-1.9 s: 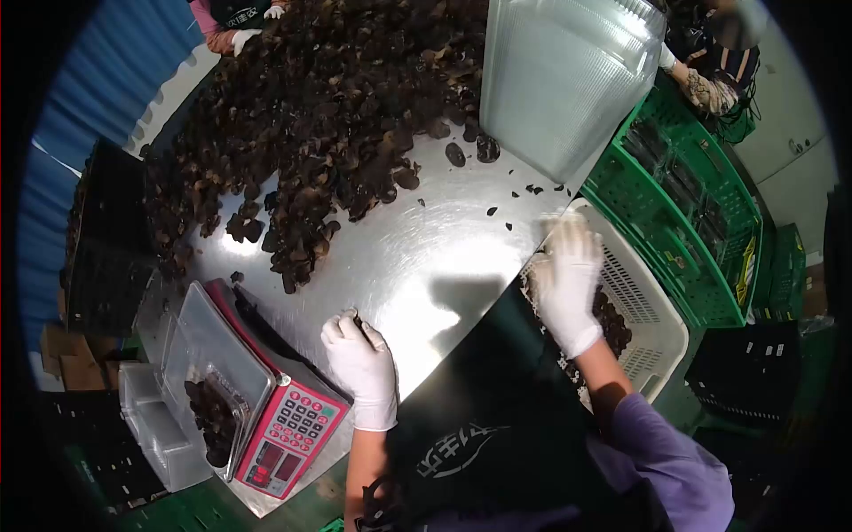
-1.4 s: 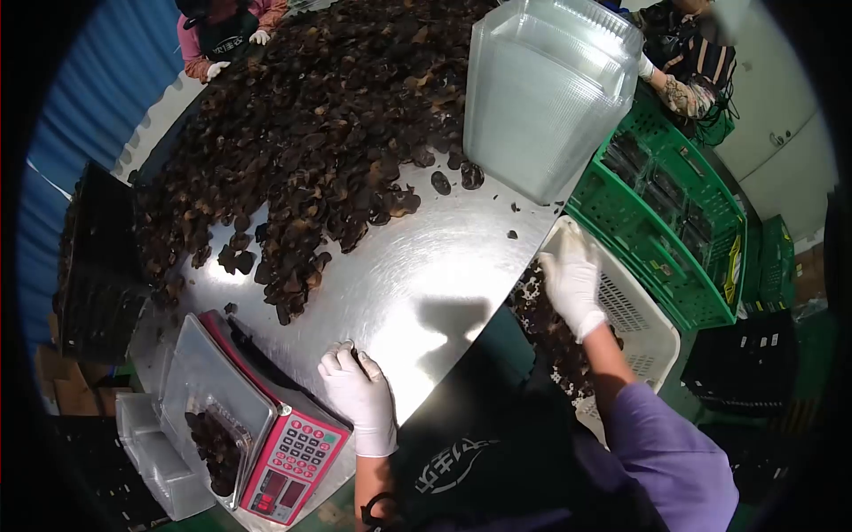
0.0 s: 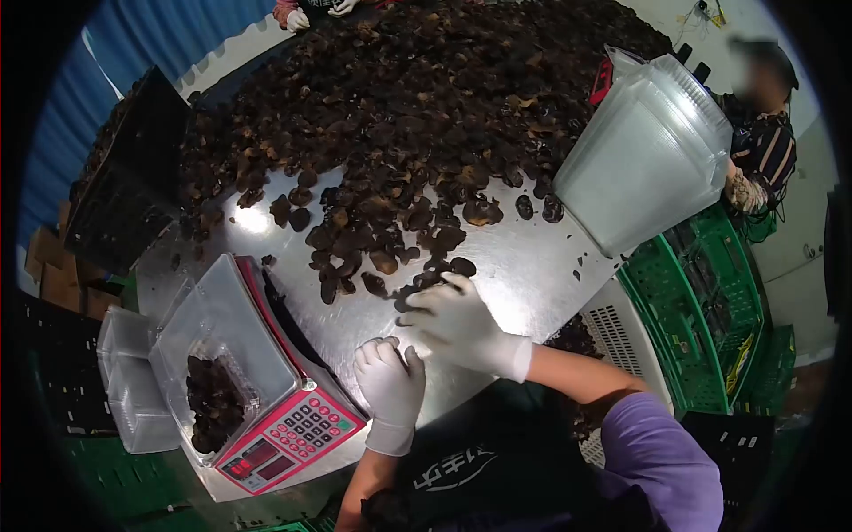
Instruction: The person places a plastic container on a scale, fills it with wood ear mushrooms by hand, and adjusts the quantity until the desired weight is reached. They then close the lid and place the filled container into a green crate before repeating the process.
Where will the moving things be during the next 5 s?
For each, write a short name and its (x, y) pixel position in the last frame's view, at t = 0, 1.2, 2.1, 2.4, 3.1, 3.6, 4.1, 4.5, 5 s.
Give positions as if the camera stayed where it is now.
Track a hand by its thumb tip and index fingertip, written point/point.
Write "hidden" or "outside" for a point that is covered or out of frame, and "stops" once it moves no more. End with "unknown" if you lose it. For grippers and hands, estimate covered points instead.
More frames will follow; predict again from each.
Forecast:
left hand: (411, 350)/(394, 346) (402, 308)/(396, 306) (417, 324)/(409, 319) (388, 276)/(380, 263) (384, 250)/(373, 242) (396, 336)/(382, 317) (420, 297)/(409, 293) (438, 295)/(427, 288) (434, 248)/(422, 230)
right hand: (422, 336)/(408, 322) (525, 304)/(528, 282) (452, 275)/(442, 268) (448, 276)/(437, 267) (447, 277)/(436, 265) (615, 341)/(615, 329) (465, 295)/(455, 275) (454, 249)/(448, 229) (487, 253)/(482, 243)

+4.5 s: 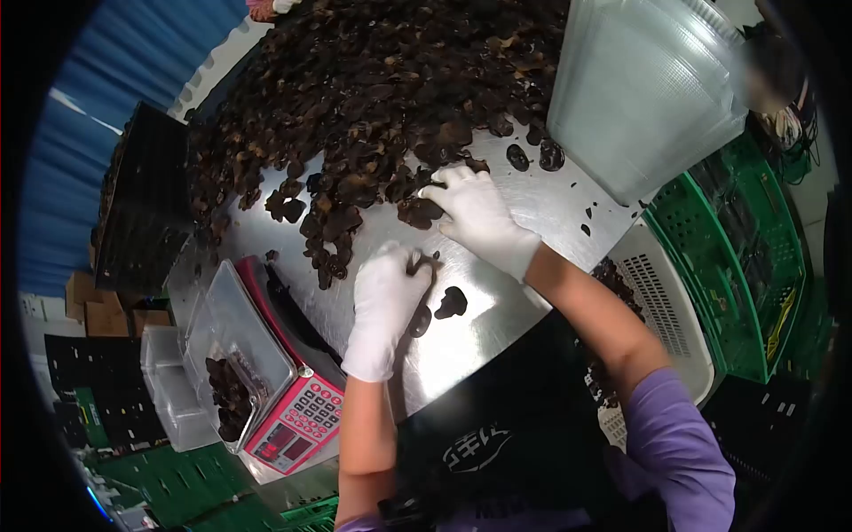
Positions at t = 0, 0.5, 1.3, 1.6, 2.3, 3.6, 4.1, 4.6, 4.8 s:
handful of wood ear mushrooms: hidden (429, 302) (429, 302) (429, 302) (429, 302) (333, 330) (217, 398) (214, 408) (214, 408)
left hand: (424, 269)/(412, 263) (418, 218)/(403, 202) (376, 292)/(365, 269) (408, 248)/(401, 240) (360, 232)/(356, 224) (339, 352)/(309, 313) (244, 419)/(197, 380) (232, 439)/(171, 409) (207, 444)/(171, 427)
right hand: (440, 217)/(431, 196) (468, 219)/(464, 208) (545, 311)/(552, 304) (443, 188)/(428, 161) (481, 247)/(473, 239) (347, 333)/(317, 294) (240, 403)/(202, 372) (243, 411)/(220, 395) (271, 506)/(260, 500)

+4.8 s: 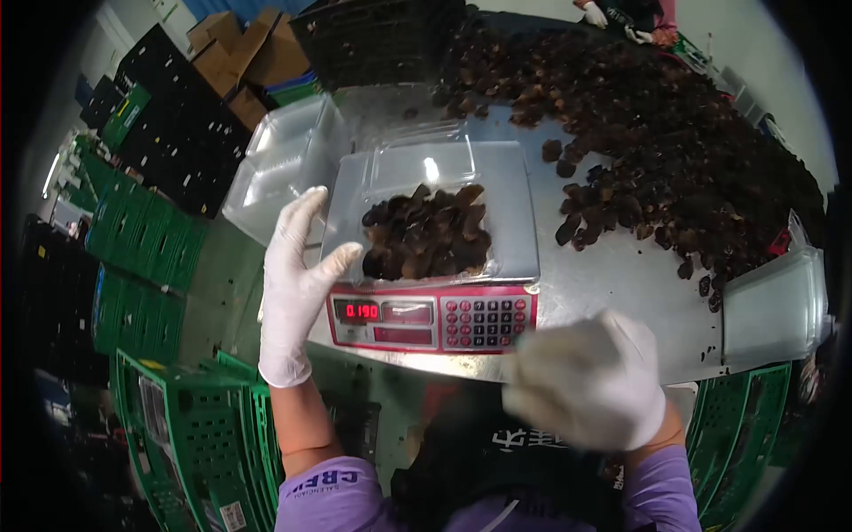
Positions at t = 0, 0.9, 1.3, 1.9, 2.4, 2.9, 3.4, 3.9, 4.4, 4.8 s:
clear plastic clamshell container: (425, 221) (428, 219) (429, 218) (425, 229) (162, 338) (171, 464) hidden hidden hidden hidden
clear plastic clamshell container: hidden hidden hidden hidden hidden hidden hidden (297, 166) (368, 168) (419, 232)
left hand: (361, 254)/(324, 193) (368, 150)/(372, 155) (326, 128)/(367, 143) (358, 280)/(362, 250) (152, 408)/(145, 381) (169, 493)/(170, 491) (171, 325)/(167, 304) (272, 195)/(274, 185) (383, 250)/(386, 243) (493, 335)/(502, 277)
right hand: (517, 395)/(529, 382) (519, 341)/(517, 301) (500, 293)/(505, 257) (494, 267)/(493, 257) (357, 358)/(354, 314) (408, 366)/(399, 364) (485, 376)/(474, 369) (620, 373)/(629, 356) (575, 288)/(583, 250) (593, 206)/(605, 197)

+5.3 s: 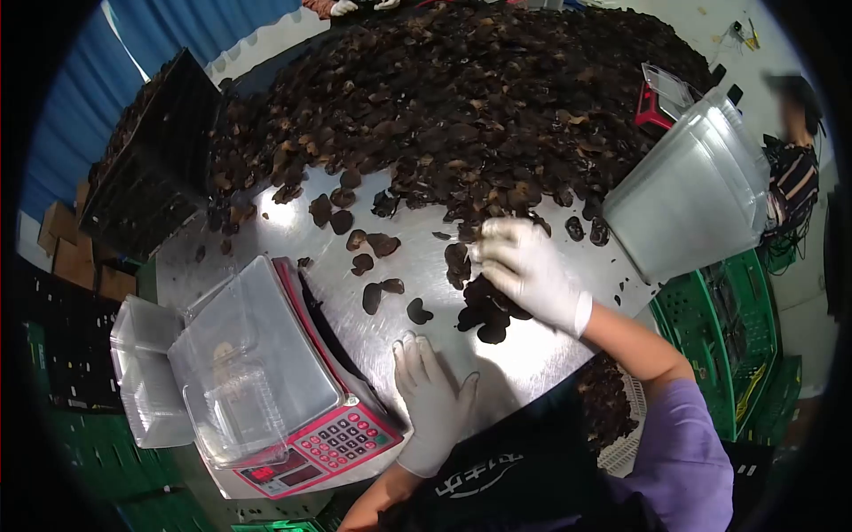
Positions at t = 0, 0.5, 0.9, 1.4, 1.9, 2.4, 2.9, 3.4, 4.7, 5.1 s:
left hand: (474, 376)/(419, 342) (477, 376)/(405, 342) (484, 381)/(414, 338) (481, 379)/(420, 337) (476, 378)/(418, 338) (478, 380)/(414, 337) (461, 377)/(415, 340) (442, 366)/(418, 332) (444, 385)/(415, 348) (469, 351)/(447, 318)
right hand: (488, 269)/(481, 256) (446, 216)/(446, 195) (465, 230)/(454, 207) (463, 264)/(449, 255) (495, 344)/(493, 311) (454, 239)/(446, 207) (550, 293)/(533, 278) (561, 298)/(526, 293) (640, 366)/(635, 355) (553, 328)/(554, 300)

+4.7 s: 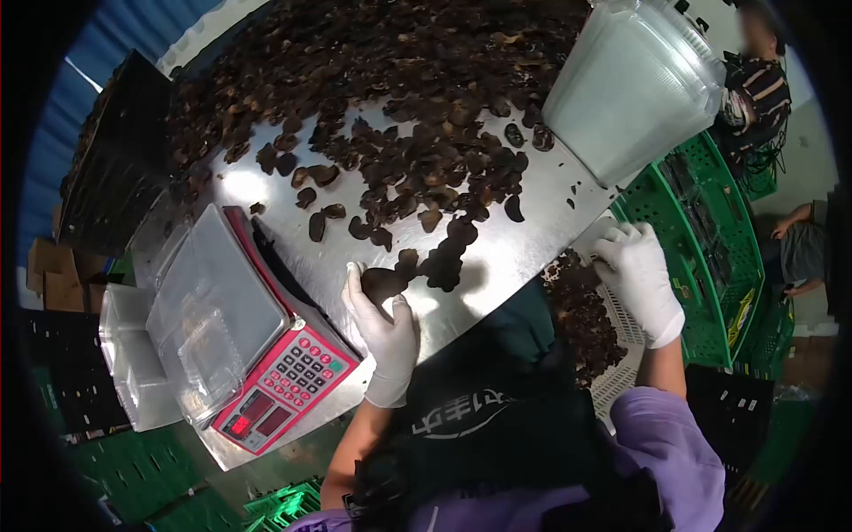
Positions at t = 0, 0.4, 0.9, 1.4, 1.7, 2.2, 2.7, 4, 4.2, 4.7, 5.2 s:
handful of wood ear mushrooms: (423, 269) (423, 269) (469, 252) (439, 268) (439, 268) (433, 277) (429, 266) (195, 360) (191, 364) (199, 352) (199, 352)
left hand: (392, 302)/(354, 264) (408, 260)/(380, 227) (430, 236)/(420, 218) (401, 279)/(398, 241) (403, 311)/(358, 252) (424, 307)/(379, 216) (417, 299)/(399, 235) (217, 389)/(165, 335) (210, 393)/(144, 343) (175, 390)/(162, 376) (144, 290)/(145, 284)
right hand: (601, 265)/(592, 253) (496, 229)/(491, 199) (503, 271)/(493, 252) (505, 212)/(515, 205) (498, 253)/(503, 224) (449, 312)/(447, 233) (451, 302)/(452, 227) (218, 360)/(187, 329) (212, 373)/(167, 315) (400, 271)/(384, 229) (473, 260)/(463, 243)

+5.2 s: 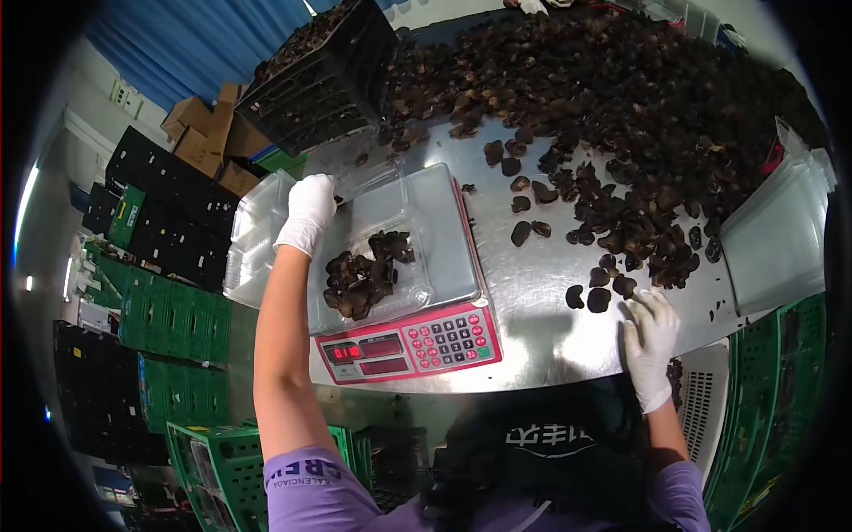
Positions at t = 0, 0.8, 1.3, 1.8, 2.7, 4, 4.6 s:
left hand: (326, 196)/(329, 191) (565, 331)/(571, 286) (610, 281)/(599, 270) (625, 271)/(622, 263) (585, 305)/(579, 281) (586, 218)/(581, 215) (583, 260)/(573, 249)
right hand: (631, 324)/(633, 306) (610, 316)/(615, 292) (632, 296)/(632, 282) (679, 274)/(680, 276) (673, 280)/(681, 259) (651, 252)/(654, 248) (700, 346)/(703, 334)

